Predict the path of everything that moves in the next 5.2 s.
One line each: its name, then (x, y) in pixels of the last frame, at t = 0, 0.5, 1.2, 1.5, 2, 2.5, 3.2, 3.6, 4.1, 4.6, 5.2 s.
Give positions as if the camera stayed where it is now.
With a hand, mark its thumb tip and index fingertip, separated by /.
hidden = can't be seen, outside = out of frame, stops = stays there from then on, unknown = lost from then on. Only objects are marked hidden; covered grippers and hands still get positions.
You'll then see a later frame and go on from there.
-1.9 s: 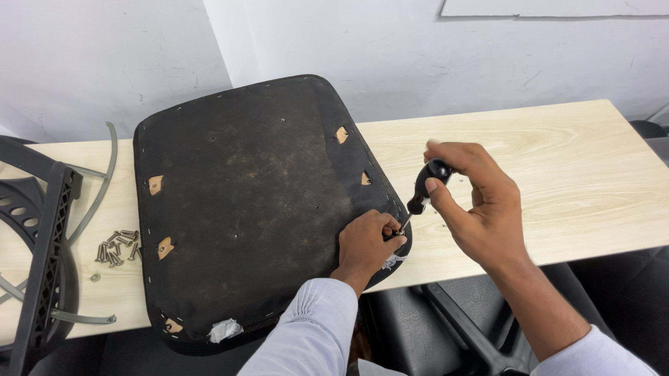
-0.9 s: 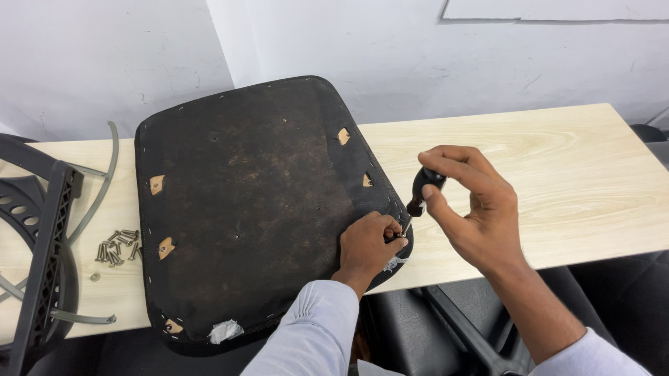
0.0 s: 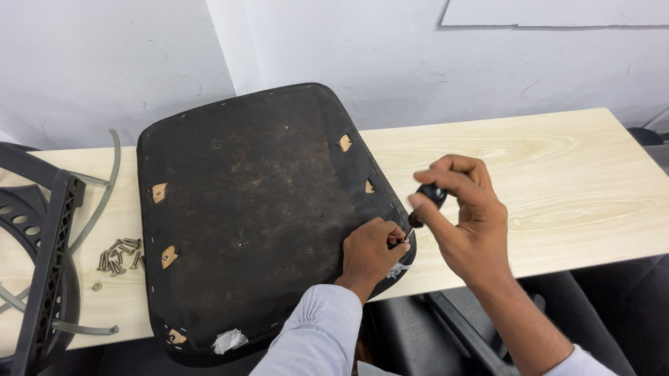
black-handled screwdriver: (425, 204) (433, 202) (440, 198) (443, 194) (436, 198) (426, 197) (424, 194) (429, 196) (428, 197) (429, 191) (428, 202)
right hand: (413, 201)/(416, 178) (421, 190)/(421, 178) (432, 184)/(438, 163) (453, 176)/(452, 145) (429, 183)/(430, 160) (424, 196)/(421, 158) (422, 191)/(415, 161) (424, 192)/(422, 166) (416, 197)/(419, 167) (432, 189)/(435, 157) (416, 202)/(417, 176)

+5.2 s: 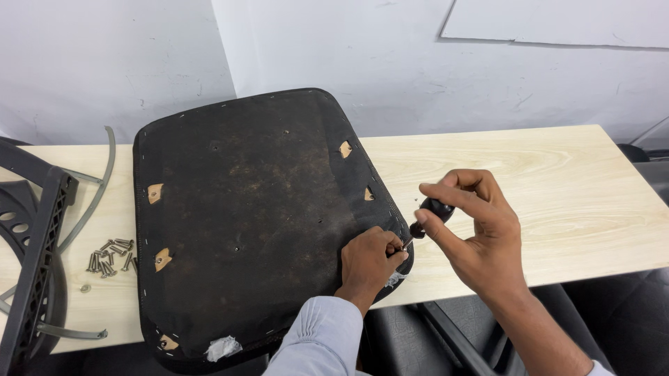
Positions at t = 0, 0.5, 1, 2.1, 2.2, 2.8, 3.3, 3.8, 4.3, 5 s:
black-handled screwdriver: (430, 214) (428, 211) (428, 203) (420, 206) (421, 204) (423, 208) (413, 204) (417, 210) (411, 213) (416, 201)
left hand: (405, 258)/(399, 251) (404, 258)/(398, 252) (403, 258)/(397, 253) (404, 258)/(396, 253) (404, 259)/(397, 252) (404, 258)/(398, 253) (403, 258)/(397, 251) (395, 257)/(386, 259) stops
right hand: (418, 214)/(419, 188) (420, 214)/(421, 187) (434, 210)/(434, 174) (414, 208)/(414, 186) (426, 206)/(420, 175) (410, 210)/(415, 183) (401, 215)/(404, 180) (410, 223)/(399, 194) (389, 218)/(390, 198) (408, 213)/(407, 183)

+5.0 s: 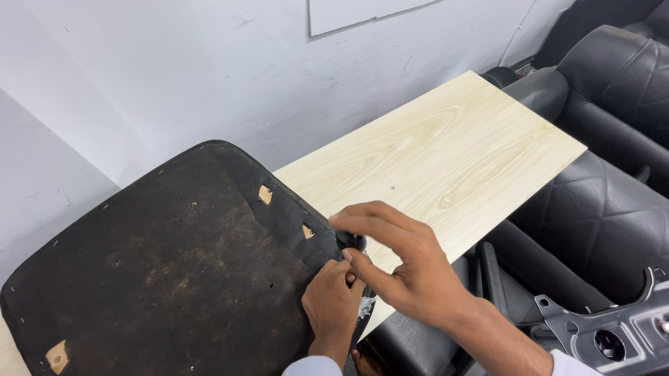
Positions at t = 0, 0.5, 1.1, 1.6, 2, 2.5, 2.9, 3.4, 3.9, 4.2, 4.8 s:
black-handled screwdriver: (351, 242) (350, 248) (348, 246) (353, 244) (355, 251) (356, 243) (360, 238) (352, 240) (356, 226) stops
left hand: (361, 278)/(351, 284) (363, 277)/(349, 284) (360, 279)/(349, 288) (359, 279)/(350, 288) (356, 278)/(346, 280) (361, 273)/(352, 282) (367, 281)/(358, 275) stops
right hand: (349, 258)/(334, 228) (337, 268)/(330, 233) (336, 262)/(324, 231) (336, 262)/(329, 228) (340, 265)/(332, 238) (350, 258)/(335, 229) (358, 253)/(341, 217) (346, 255)/(329, 220) (349, 236)/(338, 195) (338, 250)/(331, 220) (344, 239)/(331, 209)

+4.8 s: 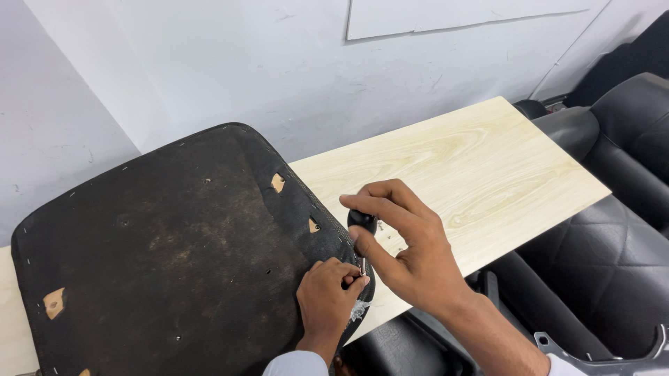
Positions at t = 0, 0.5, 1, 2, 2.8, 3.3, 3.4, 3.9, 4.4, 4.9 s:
black-handled screwdriver: (362, 227) (359, 226) (364, 231) (374, 226) (361, 228) (367, 224) (366, 227) (373, 228) (371, 242) (364, 252)
left hand: (367, 281)/(358, 278) (366, 279)/(357, 277) (366, 280)/(357, 277) (362, 279)/(356, 272) (365, 279)/(357, 275) (362, 282)/(356, 279) (363, 282)/(355, 278) (365, 283)/(355, 279) (354, 282)/(346, 287) (366, 278)/(354, 285)
right hand: (351, 235)/(344, 203) (358, 236)/(342, 200) (358, 241)/(345, 207) (371, 221)/(360, 185) (345, 236)/(344, 202) (364, 224)/(357, 186) (365, 226)/(354, 190) (367, 238)/(357, 202) (363, 261)/(347, 220) (352, 269)/(338, 235)

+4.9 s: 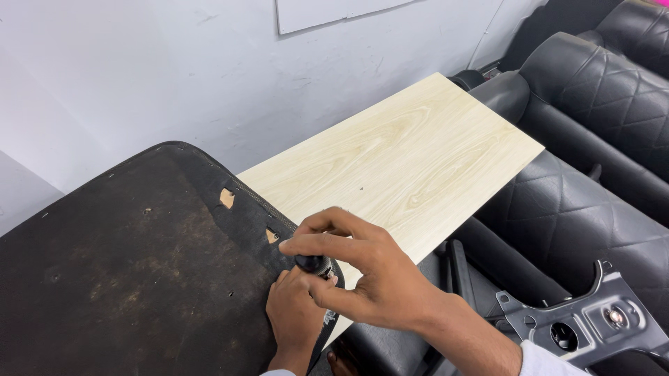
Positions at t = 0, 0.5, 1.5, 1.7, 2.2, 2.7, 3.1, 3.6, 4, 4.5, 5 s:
black-handled screwdriver: (314, 263) (316, 260) (318, 251) (314, 248) (310, 236) (313, 224) (314, 235) (307, 246) (300, 244) (292, 255) (306, 241)
right hand: (304, 283)/(284, 251) (302, 279)/(290, 245) (314, 266)/(293, 231) (310, 264)/(293, 228) (305, 246)/(291, 208) (306, 227)/(295, 189) (311, 245)/(295, 205) (303, 266)/(286, 222) (294, 264)/(274, 223) (285, 274)/(265, 238) (302, 259)/(284, 219)

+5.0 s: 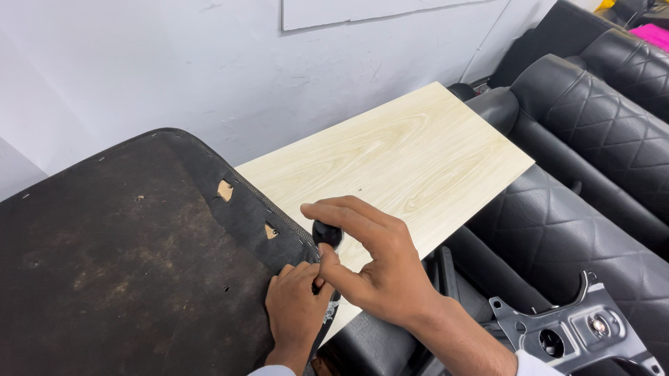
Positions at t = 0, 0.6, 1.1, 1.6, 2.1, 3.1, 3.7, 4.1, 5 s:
black-handled screwdriver: (326, 235) (330, 240) (334, 241) (336, 240) (335, 246) (345, 236) (336, 241) (334, 245) (342, 241)
left hand: (331, 278)/(319, 288) (332, 279)/(321, 285) (334, 281)/(322, 286) (337, 283)/(321, 288) (332, 281)/(320, 289) (332, 278)/(325, 276) (335, 283)/(326, 281) (334, 284)/(324, 281) (330, 283)/(320, 284)
right hand: (320, 253)/(305, 211) (314, 255)/(307, 216) (324, 259)/(314, 215) (324, 261)/(317, 214) (321, 267)/(317, 228) (334, 248)/(325, 207) (326, 258)/(317, 213) (324, 264)/(316, 221) (325, 258)/(324, 219)

